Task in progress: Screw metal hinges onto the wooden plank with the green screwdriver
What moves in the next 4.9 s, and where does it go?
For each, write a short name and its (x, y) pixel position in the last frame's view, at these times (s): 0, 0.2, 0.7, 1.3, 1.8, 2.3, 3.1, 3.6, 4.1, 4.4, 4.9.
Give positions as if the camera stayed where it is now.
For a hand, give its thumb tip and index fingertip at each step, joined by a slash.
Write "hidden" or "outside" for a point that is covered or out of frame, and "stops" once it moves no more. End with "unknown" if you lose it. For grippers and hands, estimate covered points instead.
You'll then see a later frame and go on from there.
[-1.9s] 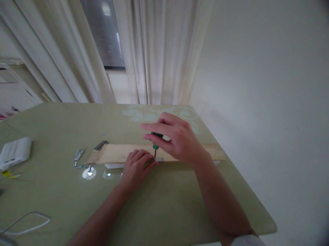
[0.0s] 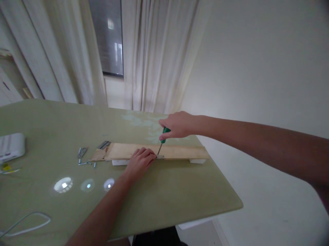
right hand: (161, 138)/(165, 129) (159, 137)/(166, 129) (165, 142)/(164, 129) (155, 138)/(157, 128) (159, 139)/(162, 130) (158, 133)/(164, 128) (162, 143)/(162, 131) (157, 133)/(165, 129) (164, 140)/(162, 128) (162, 137)/(163, 127) (158, 140)/(164, 130)

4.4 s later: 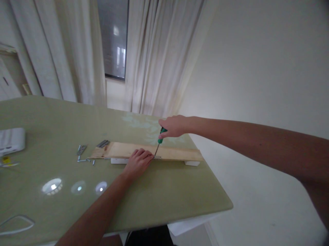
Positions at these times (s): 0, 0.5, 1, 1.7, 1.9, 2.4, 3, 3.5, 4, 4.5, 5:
right hand: (160, 138)/(162, 129) (156, 140)/(163, 132) (159, 140)/(162, 130) (156, 135)/(162, 130) (160, 141)/(160, 133) (154, 134)/(161, 129) (153, 136)/(159, 132) (155, 138)/(155, 130) (153, 137)/(152, 128) (160, 135)/(155, 126) (162, 135)/(156, 126)

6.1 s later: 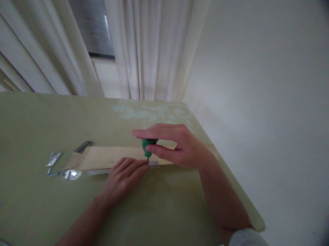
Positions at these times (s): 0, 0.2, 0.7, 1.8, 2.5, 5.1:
left hand: (142, 171)/(148, 167) (143, 171)/(148, 167) (143, 171)/(148, 167) (143, 171)/(148, 166) (143, 171)/(148, 167) (88, 142)/(89, 136)
right hand: (146, 150)/(130, 133) (145, 151)/(130, 133) (144, 151)/(132, 133) (142, 157)/(130, 134) (145, 158)/(130, 132) unknown

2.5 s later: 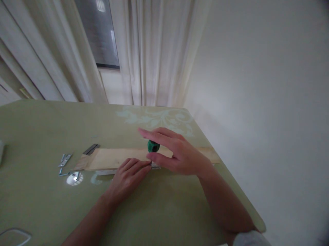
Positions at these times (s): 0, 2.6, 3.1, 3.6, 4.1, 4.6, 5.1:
green screwdriver: (153, 149) hidden hidden hidden (202, 156) (193, 140) (178, 141)
left hand: (146, 172)/(151, 168) (98, 144)/(98, 139) unknown

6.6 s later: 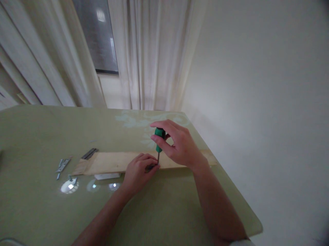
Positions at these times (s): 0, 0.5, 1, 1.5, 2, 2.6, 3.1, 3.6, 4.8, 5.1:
green screwdriver: (159, 144) (158, 146) (160, 149) (159, 154) (161, 152) (163, 151) (162, 152) (162, 147) (162, 152) (163, 152)
right hand: (154, 137)/(150, 129) (152, 139)/(150, 134) (152, 141)/(159, 140) (157, 157)/(158, 149) (151, 156)/(163, 138) (154, 142)/(170, 136) (155, 152)/(169, 139) (166, 153)/(164, 140) (155, 145)/(168, 136) (157, 144)/(174, 138)

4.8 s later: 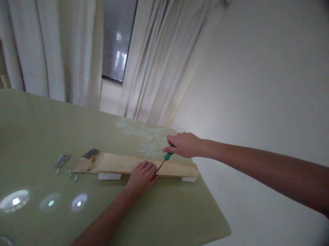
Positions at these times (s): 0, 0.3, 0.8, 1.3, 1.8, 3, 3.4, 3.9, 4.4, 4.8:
green screwdriver: (167, 156) (168, 157) (166, 157) (167, 151) (167, 155) (168, 157) (167, 154) (164, 155) (169, 150) (173, 151)
right hand: (164, 150)/(171, 145) (165, 149)/(176, 148) (166, 153)/(172, 149) (166, 154)/(171, 145) (164, 156)/(172, 146) (166, 155)/(168, 147) (166, 157)/(165, 147) (159, 156)/(157, 145) (167, 150)/(164, 136) (171, 152)/(166, 137)

